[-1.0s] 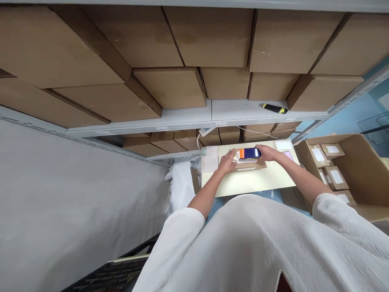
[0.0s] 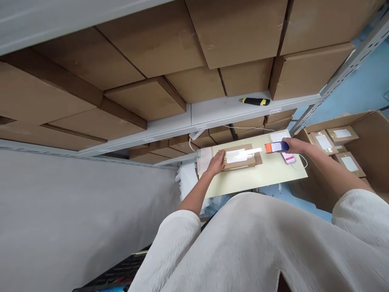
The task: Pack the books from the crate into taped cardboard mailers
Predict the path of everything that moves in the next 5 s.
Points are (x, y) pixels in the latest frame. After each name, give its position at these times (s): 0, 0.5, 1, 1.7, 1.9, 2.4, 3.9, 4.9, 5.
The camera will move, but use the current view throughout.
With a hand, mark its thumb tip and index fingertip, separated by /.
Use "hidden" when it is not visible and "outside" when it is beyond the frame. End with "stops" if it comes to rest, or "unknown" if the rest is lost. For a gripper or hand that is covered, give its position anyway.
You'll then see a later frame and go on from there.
small cardboard mailer box: (239, 158) (238, 157) (238, 158) (238, 157) (238, 158) (236, 158) (233, 154) stops
orange and blue tape dispenser: (277, 147) (265, 150) (263, 154) (270, 155) (269, 155) stops
left hand: (225, 164)/(224, 150) (225, 164)/(224, 150) (225, 164)/(225, 151) (225, 164)/(227, 153) (226, 164)/(226, 153) (224, 155)/(217, 148) (223, 159)/(217, 152) (226, 162)/(225, 152) (226, 162)/(225, 153)
right hand: (284, 152)/(281, 147) (276, 155)/(269, 149) (266, 160)/(264, 152) (270, 163)/(272, 159) (269, 159)/(270, 156) (246, 151)/(251, 145) (244, 152)/(250, 148) (244, 152)/(242, 144) (244, 151)/(243, 145)

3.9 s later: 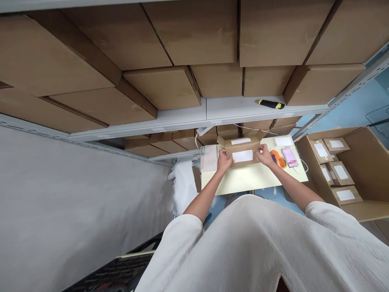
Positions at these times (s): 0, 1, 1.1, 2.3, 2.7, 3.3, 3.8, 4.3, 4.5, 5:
left hand: (231, 157)/(226, 150) (234, 160)/(234, 150) (234, 160)/(234, 151) (233, 166)/(230, 162) (231, 163)/(229, 162) (231, 167)/(229, 167) (232, 167)/(230, 167) (225, 161)/(226, 157) (213, 159)/(213, 155) (208, 162)/(201, 159)
right hand: (254, 151)/(259, 148) (253, 152)/(251, 145) (253, 151)/(252, 146) (255, 153)/(252, 142) (255, 148)/(253, 138) (259, 138)/(259, 135) (250, 154)/(251, 142) (252, 165)/(249, 143) stops

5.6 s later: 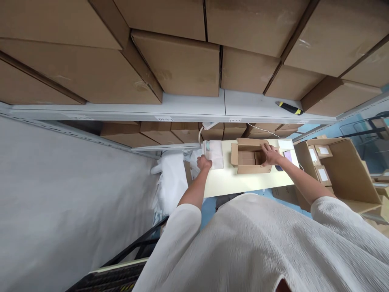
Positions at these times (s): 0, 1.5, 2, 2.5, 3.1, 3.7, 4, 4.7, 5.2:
book in white wrapping: (214, 154) (215, 154) (219, 150) (264, 150) (262, 160) (262, 155) (262, 155) (262, 155) hidden
left hand: (210, 162)/(205, 157) (209, 152)/(204, 148) (213, 147)/(205, 135) (255, 145)/(257, 136) (254, 150)/(259, 144) (239, 152)/(234, 142) (244, 176)/(246, 154) (241, 156)/(240, 142) (242, 157)/(243, 150)
right hand: (261, 166)/(259, 144) (261, 166)/(259, 143) (258, 166)/(257, 144) (262, 165)/(266, 145) (265, 162)/(270, 145) (278, 147)/(276, 140) (271, 149)/(266, 147) (266, 142)/(269, 134) (265, 155)/(262, 150)

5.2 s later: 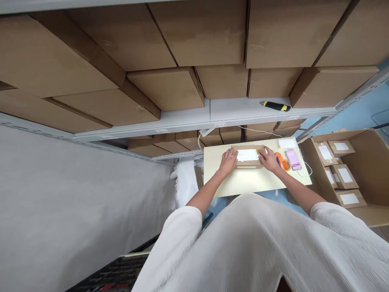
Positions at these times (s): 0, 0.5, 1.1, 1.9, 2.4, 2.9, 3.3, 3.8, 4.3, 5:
orange and blue tape dispenser: (281, 161) (281, 161) (279, 161) (271, 147) (248, 144) (250, 147) (255, 146) (255, 147) (248, 148) (247, 147)
left hand: (236, 159)/(238, 152) (235, 162)/(236, 154) (240, 163)/(239, 154) (241, 163)/(240, 154) (241, 162)/(240, 154) (240, 162)/(240, 154) (236, 150)/(236, 146) (245, 147)/(238, 143) (236, 149)/(227, 145) (219, 155)/(211, 152)
right hand: (260, 156)/(258, 151) (252, 157)/(253, 149) (278, 164)/(281, 164) (275, 152)/(274, 152) (253, 146)/(252, 145) (256, 155)/(255, 148) (260, 155)/(258, 148) (259, 156)/(257, 149) (255, 157)/(254, 149) (255, 153)/(254, 147)

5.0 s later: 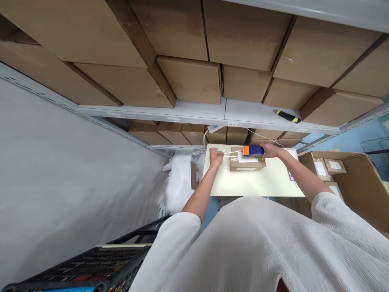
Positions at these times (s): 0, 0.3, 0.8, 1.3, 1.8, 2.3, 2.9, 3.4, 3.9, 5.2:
orange and blue tape dispenser: (253, 150) (251, 151) (250, 151) (250, 152) (250, 153) (280, 156) (274, 158) (269, 158) (274, 154) (255, 110)
left hand: (224, 153)/(217, 150) (223, 156)/(217, 152) (231, 158)/(226, 155) (231, 159)/(228, 153) (240, 162)/(239, 149) (236, 162)/(237, 148) (235, 162)/(236, 148) (235, 162)/(237, 149) (236, 162)/(238, 149) (237, 163)/(242, 152)
right hand: (260, 158)/(260, 152) (257, 158)/(256, 152) (257, 158)/(256, 152) (256, 159)/(255, 152) (259, 159)/(256, 152) (289, 160)/(286, 156) (283, 163)/(278, 158) (276, 162)/(271, 155) (272, 161)/(278, 157) (268, 134)/(268, 123)

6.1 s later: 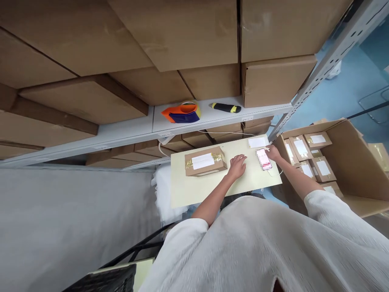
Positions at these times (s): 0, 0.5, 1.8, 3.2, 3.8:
left hand: (244, 164)/(248, 158) (248, 160)/(251, 154) (257, 144)/(257, 138) (252, 145)/(253, 139) (242, 145)/(241, 142)
right hand: (265, 150)/(265, 147) (262, 146)/(264, 140) (258, 141)/(260, 138) (261, 142)/(259, 140) (267, 144)/(263, 139)

